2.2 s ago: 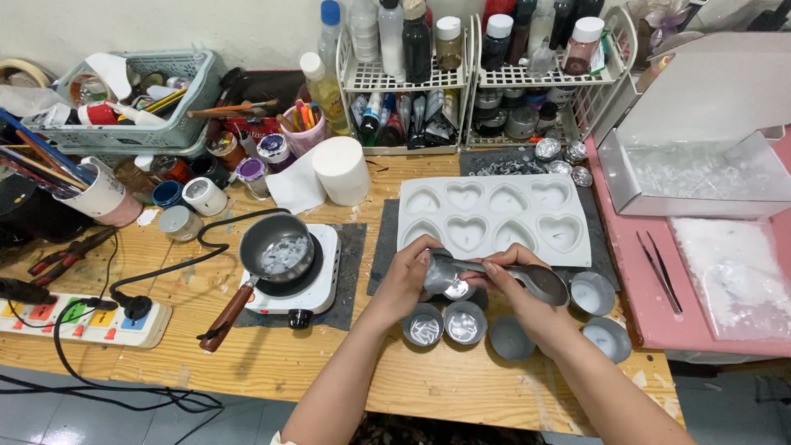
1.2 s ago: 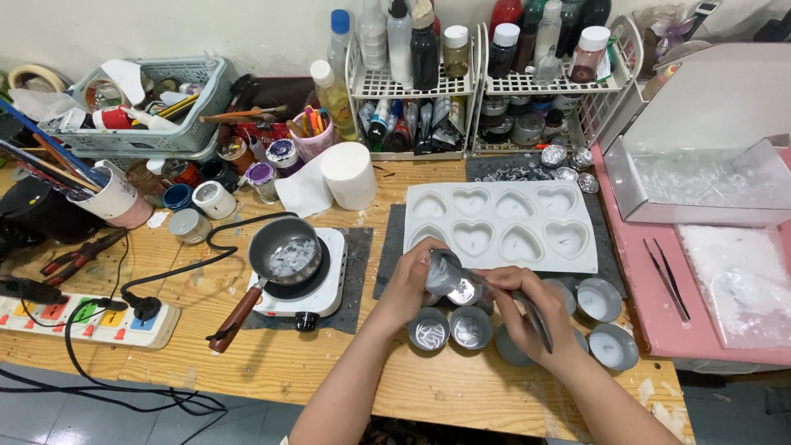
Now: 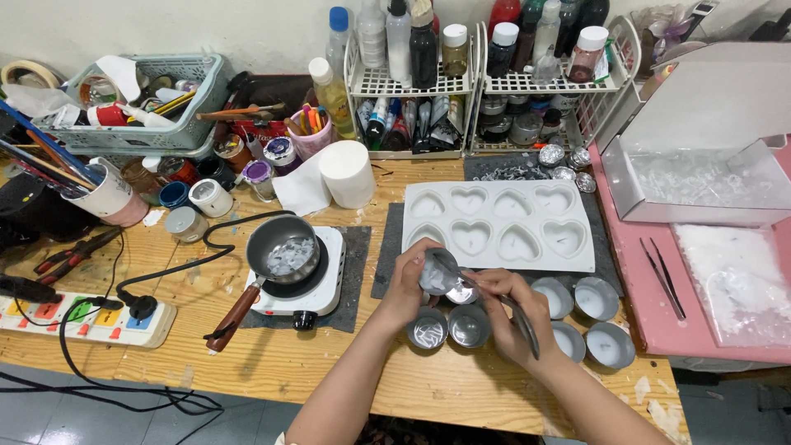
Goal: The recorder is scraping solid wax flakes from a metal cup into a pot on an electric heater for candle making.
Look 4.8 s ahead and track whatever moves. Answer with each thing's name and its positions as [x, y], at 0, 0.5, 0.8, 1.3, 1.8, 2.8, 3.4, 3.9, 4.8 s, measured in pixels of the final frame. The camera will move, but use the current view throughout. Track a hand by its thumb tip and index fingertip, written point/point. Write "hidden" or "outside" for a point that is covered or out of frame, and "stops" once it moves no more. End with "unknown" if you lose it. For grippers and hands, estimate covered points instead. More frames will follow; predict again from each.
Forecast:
small metal cup: [438, 271] [440, 278] [439, 277] [436, 276] [438, 274] [272, 224] [274, 224] [260, 222] [453, 233]
metal spoon: [509, 304] [511, 274] [510, 269] [502, 271] [520, 292] [352, 244] [347, 225] [351, 219] [527, 269]
left hand: [420, 249]/[444, 261] [434, 253]/[448, 271] [435, 253]/[449, 267] [423, 252]/[446, 273] [426, 252]/[448, 261] [293, 241]/[265, 199] [289, 242]/[269, 201] [280, 241]/[254, 200] [424, 215]/[457, 211]
right hand: [484, 293]/[490, 290] [491, 269]/[496, 272] [490, 262]/[491, 267] [488, 266]/[487, 268] [499, 284]/[503, 281] [342, 254]/[322, 244] [329, 226]/[329, 225] [335, 219]/[339, 219] [512, 263]/[505, 242]

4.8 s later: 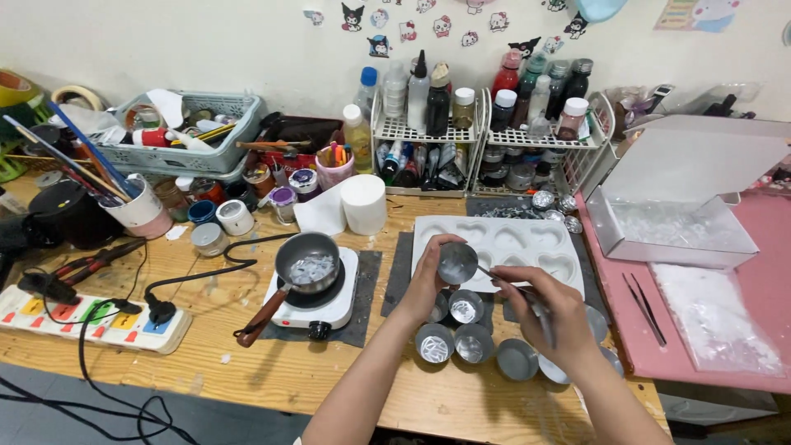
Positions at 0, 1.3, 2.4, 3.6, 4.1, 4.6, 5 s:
small metal cup: [456, 262] [446, 292] [434, 289] [433, 287] [434, 282] [298, 247] [282, 237]
metal spoon: [522, 294] [504, 298] [488, 305] [487, 320] [504, 308] [442, 260] [359, 254]
left hand: [431, 244]/[460, 243] [444, 277]/[451, 287] [432, 278]/[441, 277] [428, 276]/[439, 273] [417, 266]/[437, 267] [324, 249]/[291, 226] [305, 249]/[260, 225]
right hand: [508, 288]/[503, 269] [486, 295]/[477, 298] [476, 297]/[463, 297] [477, 311]/[468, 304] [497, 303]/[488, 300] [423, 250]/[418, 247] [341, 247]/[339, 244]

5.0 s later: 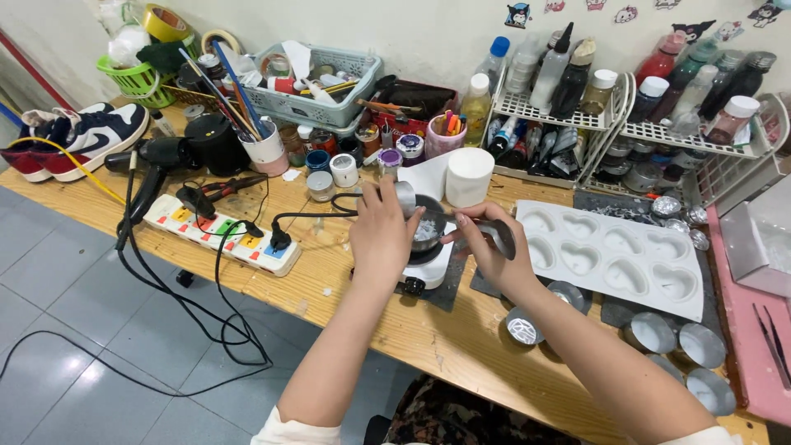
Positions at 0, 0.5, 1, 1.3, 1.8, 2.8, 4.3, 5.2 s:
small metal cup: [403, 198] [418, 198] [556, 227] [566, 240] [558, 244] [557, 252] [557, 249] [550, 254]
metal spoon: [476, 230] [519, 217] [668, 258] [640, 269] [621, 292] [606, 279] [616, 304] [607, 286]
left hand: [421, 213]/[386, 183] [442, 198]/[413, 180] [538, 205]/[561, 209] [551, 220]/[571, 225] [552, 228]/[562, 227] [548, 229]/[563, 233] [565, 237]/[570, 237] [549, 234]/[558, 246]
right hand: [461, 219]/[456, 216] [501, 209]/[498, 205] [654, 243]/[640, 233] [620, 258]/[616, 246] [598, 280]/[594, 255] [597, 266]/[581, 270] [601, 292]/[591, 259] [594, 276]/[574, 272]

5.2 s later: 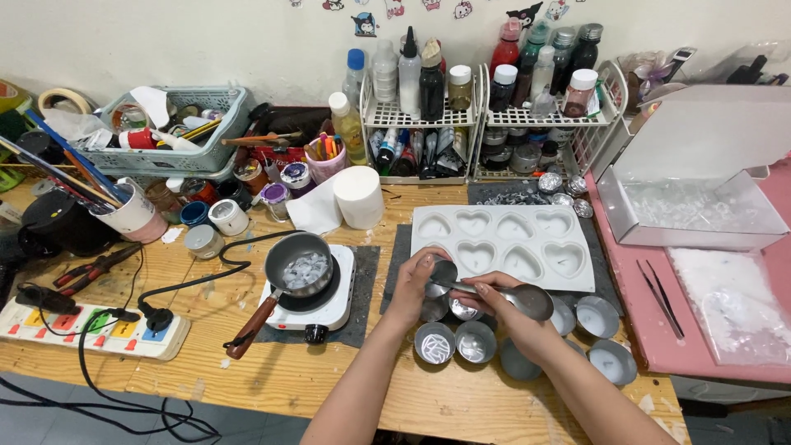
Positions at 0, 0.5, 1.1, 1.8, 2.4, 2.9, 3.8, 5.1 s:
small metal cup: [440, 274] [436, 281] [447, 284] [440, 267] [439, 273] [441, 274] [439, 271] [431, 261]
metal spoon: [497, 293] [493, 292] [508, 309] [502, 298] [495, 297] [500, 297] [496, 287] [512, 283]
left hand: [432, 255]/[447, 262] [428, 252]/[451, 264] [430, 259]/[453, 268] [413, 248]/[440, 247] [418, 259]/[442, 253] [420, 256]/[448, 259] [419, 253]/[450, 265] [441, 252]/[437, 244]
right hand: [482, 287]/[466, 286] [483, 288]/[468, 283] [489, 303]/[479, 285] [487, 297]/[481, 284] [479, 289]/[472, 287] [480, 289]/[475, 290] [481, 281]/[474, 282] [505, 276]/[496, 275]

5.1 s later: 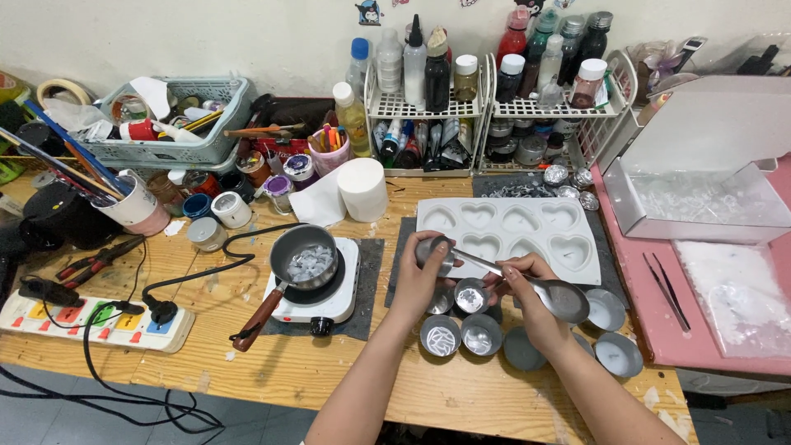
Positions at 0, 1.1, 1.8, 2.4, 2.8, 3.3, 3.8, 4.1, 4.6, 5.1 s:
small metal cup: [434, 255] [428, 252] [446, 262] [435, 267] [438, 277] [436, 261] [435, 275] [439, 277] [436, 260] [423, 264]
metal spoon: [517, 277] [583, 256] [476, 255] [442, 254] [443, 260] [446, 250] [441, 260] [445, 262] [445, 249] [435, 255]
left hand: [444, 245]/[440, 237] [412, 239]/[431, 233] [418, 244]/[449, 244] [409, 253]/[433, 257] [416, 255]/[443, 263] [410, 245]/[431, 248] [412, 257]/[436, 264] [423, 257]/[441, 268] [411, 243]/[431, 241] [394, 255]/[417, 244]
right hand: [510, 270]/[500, 269] [574, 234]/[569, 262] [490, 267]/[487, 249] [476, 275]/[464, 251] [480, 273]/[464, 257] [478, 268]/[467, 243] [477, 272]/[462, 255] [480, 273]/[464, 261] [476, 275]/[462, 253] [465, 278]/[461, 253]

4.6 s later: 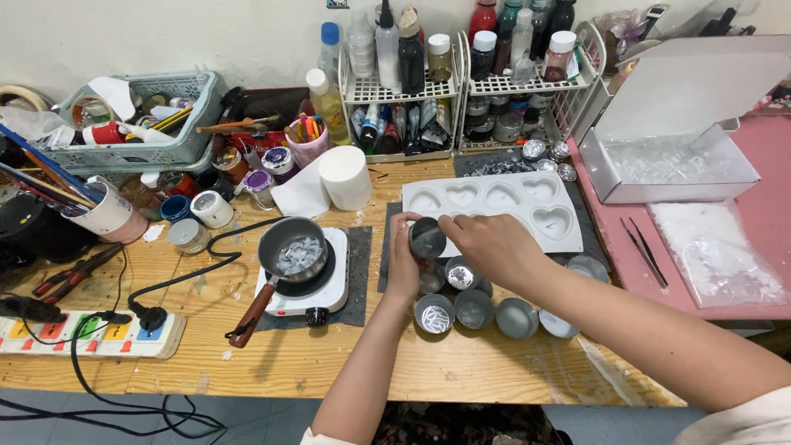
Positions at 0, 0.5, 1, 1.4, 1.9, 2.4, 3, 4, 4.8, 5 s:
small metal cup: [426, 239] [414, 244] [411, 249] [419, 256] [427, 260] [423, 253] [424, 250] [411, 246] [422, 248] [423, 249]
metal spoon: [435, 226] [425, 234] [418, 233] [417, 239] [424, 243] [426, 238] [430, 235] [405, 229] [420, 230] [422, 231]
left hand: [401, 224]/[420, 221] [385, 237]/[407, 225] [382, 240]/[407, 234] [398, 236]/[420, 243] [412, 235]/[431, 244] [403, 237]/[424, 241] [406, 226]/[427, 237] [393, 231]/[401, 230] [406, 231]/[416, 237] [406, 231]/[416, 238]
right hand: [467, 249]/[452, 228] [456, 253]/[451, 229] [452, 244]/[450, 236] [451, 239]/[448, 230] [462, 252]/[433, 233] [458, 248]/[454, 230] [461, 247]/[456, 239] [440, 233]/[437, 223] [443, 236]/[438, 234] [433, 238]/[446, 241]

